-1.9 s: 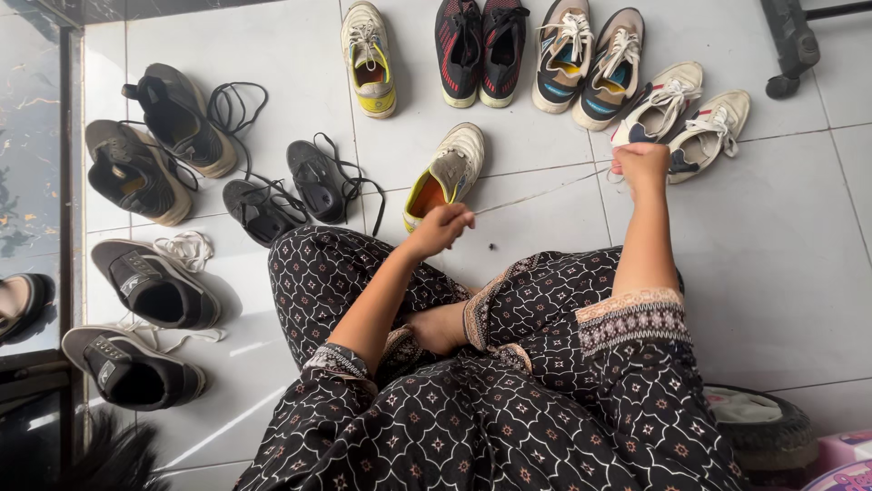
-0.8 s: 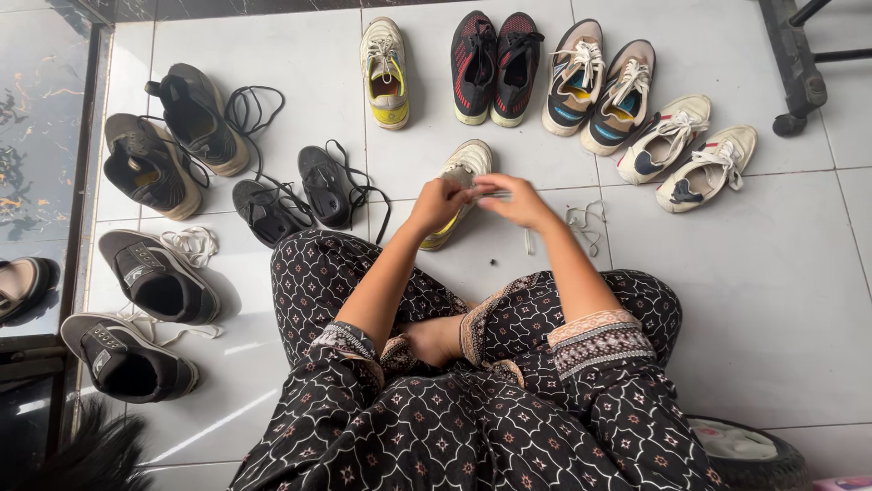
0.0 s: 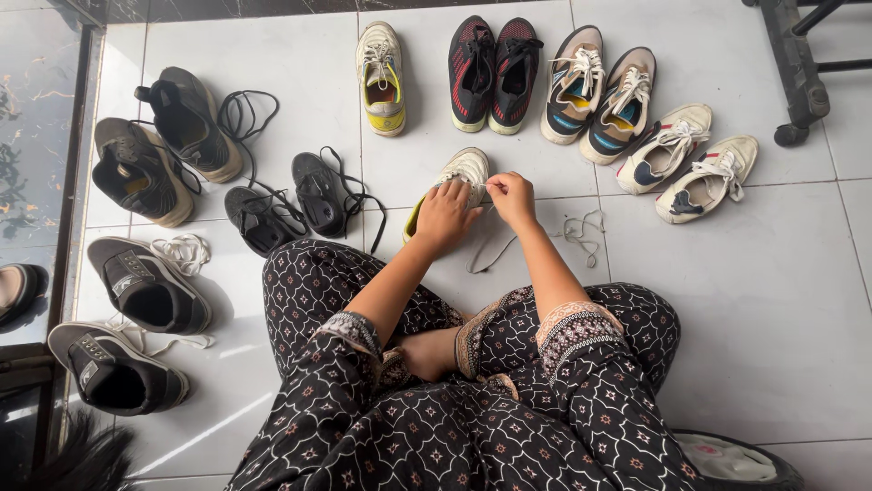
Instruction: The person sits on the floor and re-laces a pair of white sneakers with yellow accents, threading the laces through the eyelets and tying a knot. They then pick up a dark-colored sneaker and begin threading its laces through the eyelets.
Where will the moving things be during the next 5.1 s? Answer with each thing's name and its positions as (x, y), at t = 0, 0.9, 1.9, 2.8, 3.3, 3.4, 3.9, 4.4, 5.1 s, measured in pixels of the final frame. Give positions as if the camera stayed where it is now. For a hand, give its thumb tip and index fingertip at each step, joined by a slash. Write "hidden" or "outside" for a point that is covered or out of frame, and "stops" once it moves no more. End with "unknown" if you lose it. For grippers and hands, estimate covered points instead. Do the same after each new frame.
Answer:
white sneaker with yellow accents: (450, 191) (444, 190) (457, 206) (468, 221) (472, 226) (463, 226) (458, 223) stops
left hand: (478, 211)/(465, 189) (462, 189)/(464, 184) (479, 213)/(480, 207) (495, 225)/(496, 227) (457, 219)/(463, 215) (461, 202)/(463, 201) (462, 214)/(459, 211) (446, 227)/(446, 225) (447, 217)/(446, 217)
right hand: (488, 185)/(488, 180) (481, 182)/(479, 183) (487, 203)/(487, 202) (494, 214)/(500, 215) (489, 202)/(492, 203) (486, 197)/(477, 195) (478, 211)/(479, 204) (476, 210)/(480, 205) (482, 214)/(484, 203)

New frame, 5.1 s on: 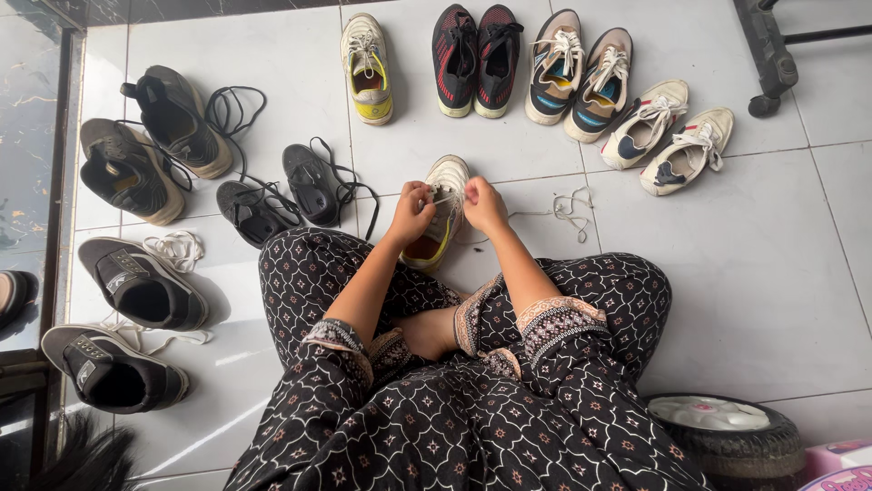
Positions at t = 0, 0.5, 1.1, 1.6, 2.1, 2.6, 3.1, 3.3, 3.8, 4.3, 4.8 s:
white sneaker with yellow accents: (437, 211) (429, 212) (432, 208) (421, 236) (421, 236) (421, 236) (421, 236) (421, 236) (421, 236) (421, 236) (430, 198)
white shoelace: (561, 210) (529, 205) (465, 191) (454, 178) (486, 194) (490, 156) (496, 162) (479, 184) (486, 207) (495, 206) (493, 218)
left hand: (430, 205)/(429, 205) (413, 159)/(424, 160) (464, 209)/(460, 198) (444, 146)/(448, 151) (473, 128)/(485, 128) (490, 143)/(500, 135) (448, 125)/(463, 127) (462, 136)/(473, 136) (488, 170)/(495, 183) (487, 199)/(487, 200) (442, 193)/(447, 186)
right hand: (465, 200)/(467, 188) (444, 190)/(448, 187) (478, 173)/(467, 173) (468, 201)/(471, 176) (560, 145)/(558, 140) (471, 199)/(480, 148) (532, 157)/(532, 160) (514, 169)/(521, 145) (502, 184)/(471, 174) (494, 165)/(490, 162) (467, 185)/(466, 183)

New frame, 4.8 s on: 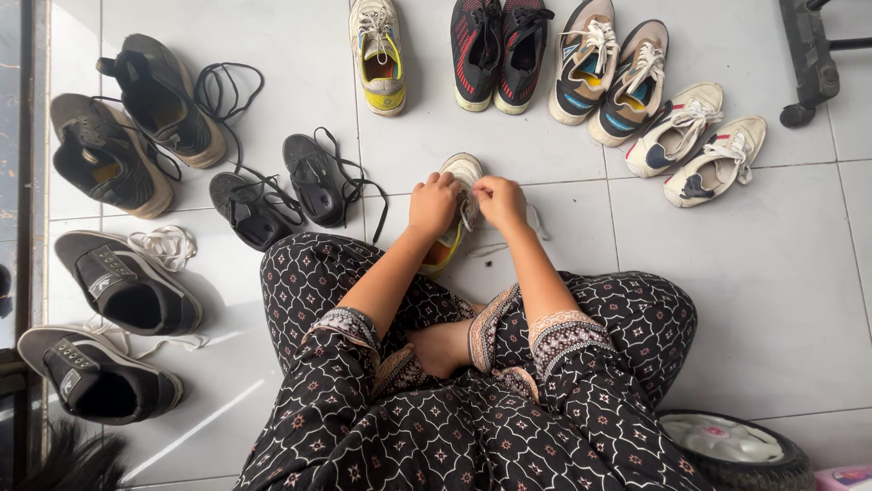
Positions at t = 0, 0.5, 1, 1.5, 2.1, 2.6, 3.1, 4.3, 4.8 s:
white shoelace: (501, 225) (507, 224) (508, 225) (513, 222) (515, 222) (521, 223) (520, 223) (469, 193) (535, 209)
left hand: (451, 198)/(456, 191) (454, 189)/(460, 190) (457, 188)/(459, 190) (452, 187)/(459, 184) (453, 189)/(456, 188) (453, 191)/(459, 188) (457, 196)/(457, 191) (455, 166)/(452, 147) (463, 201)/(461, 201)
right hand: (476, 190)/(475, 188) (478, 193)/(478, 194) (469, 195)/(472, 192) (471, 196)/(472, 191) (470, 195)/(472, 192) (473, 194)/(478, 198) (474, 193)/(473, 184) (465, 155)/(463, 167) (613, 129)/(576, 145)

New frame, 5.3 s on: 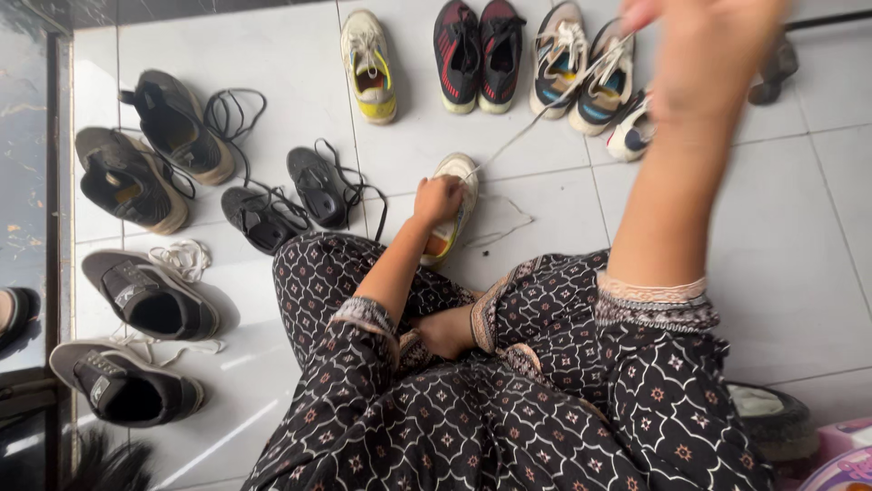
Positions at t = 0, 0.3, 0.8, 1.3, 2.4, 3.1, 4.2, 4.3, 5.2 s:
white sneaker with yellow accents: (450, 209) (445, 214) (445, 214) (441, 204) (445, 202) (442, 203) (473, 250) (472, 258) (449, 234)
white shoelace: (538, 120) (515, 182) (494, 175) (471, 202) (496, 210) (495, 210) (497, 273) (497, 282) (540, 176)
left hand: (467, 189)/(463, 188) (499, 132)/(505, 113) (485, 129)/(485, 128) (442, 199)/(436, 179) (437, 174)/(440, 173) (435, 175)/(440, 174) (469, 212)/(485, 200) (471, 216)/(486, 202) (458, 206)/(473, 209)
right hand: outside/(653, 13) (517, 94)/(508, 109) (487, 140)/(483, 117) (459, 172)/(456, 166) (454, 179)/(458, 164) (449, 176)/(448, 168) (495, 198)/(500, 193) (494, 197)/(500, 196) (694, 76)/(684, 86)

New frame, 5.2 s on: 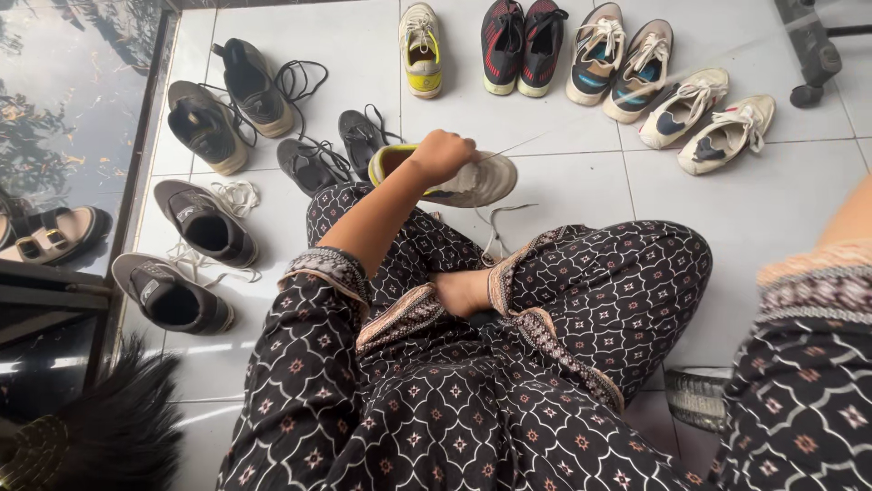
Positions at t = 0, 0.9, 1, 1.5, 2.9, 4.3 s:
white sneaker with yellow accents: (447, 176) (453, 164) (452, 168) (453, 169) (455, 155) (458, 169)
white shoelace: (538, 136) (515, 170) (518, 170) (521, 176) (516, 166) (464, 133)
left hand: (460, 157)/(474, 162) (452, 190)/(455, 178) (450, 194)/(453, 187) (455, 191)/(460, 190) (456, 182)/(459, 176) (461, 108)/(467, 108)
right hand: (682, 41)/(673, 51) (477, 173)/(475, 170) (472, 176)/(471, 174) (472, 190)/(467, 188) (466, 172)/(463, 169) (474, 210)/(495, 215)

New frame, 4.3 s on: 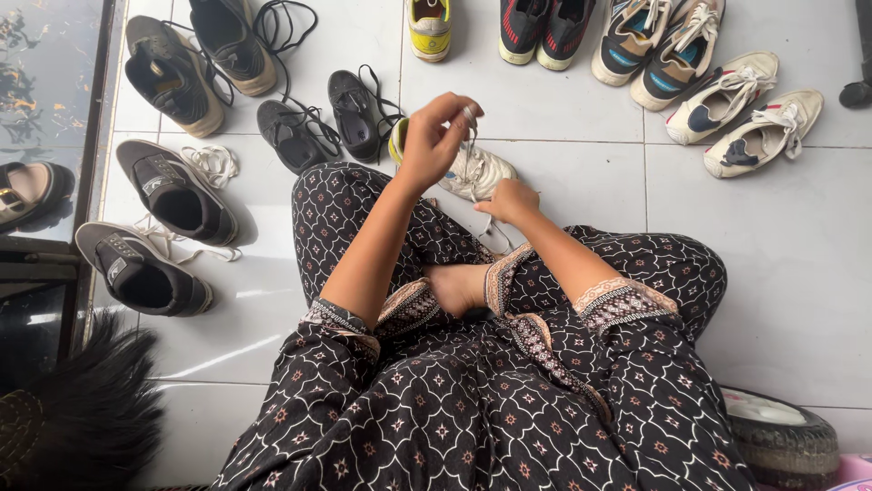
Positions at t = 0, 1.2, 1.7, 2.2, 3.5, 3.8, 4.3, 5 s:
white sneaker with yellow accents: (461, 166) (458, 156) (458, 156) (450, 153) (465, 155) stops
white shoelace: (471, 147) (544, 103) (508, 109) (457, 161) (478, 195) (482, 203) (484, 193) (481, 204)
left hand: (470, 114)/(477, 113) (494, 98)/(491, 107) (488, 115)/(486, 123) (537, 181)/(540, 182) (463, 173)/(466, 170) (468, 172)/(464, 171) (468, 178)/(466, 176) (466, 176)/(479, 169)
right hand: (476, 210)/(500, 217) (599, 116)/(595, 118) (736, 61)/(733, 66) (502, 163)/(500, 160) (479, 212)/(487, 214) (490, 171)/(489, 168) (503, 148)/(508, 148) (475, 215)/(482, 214)

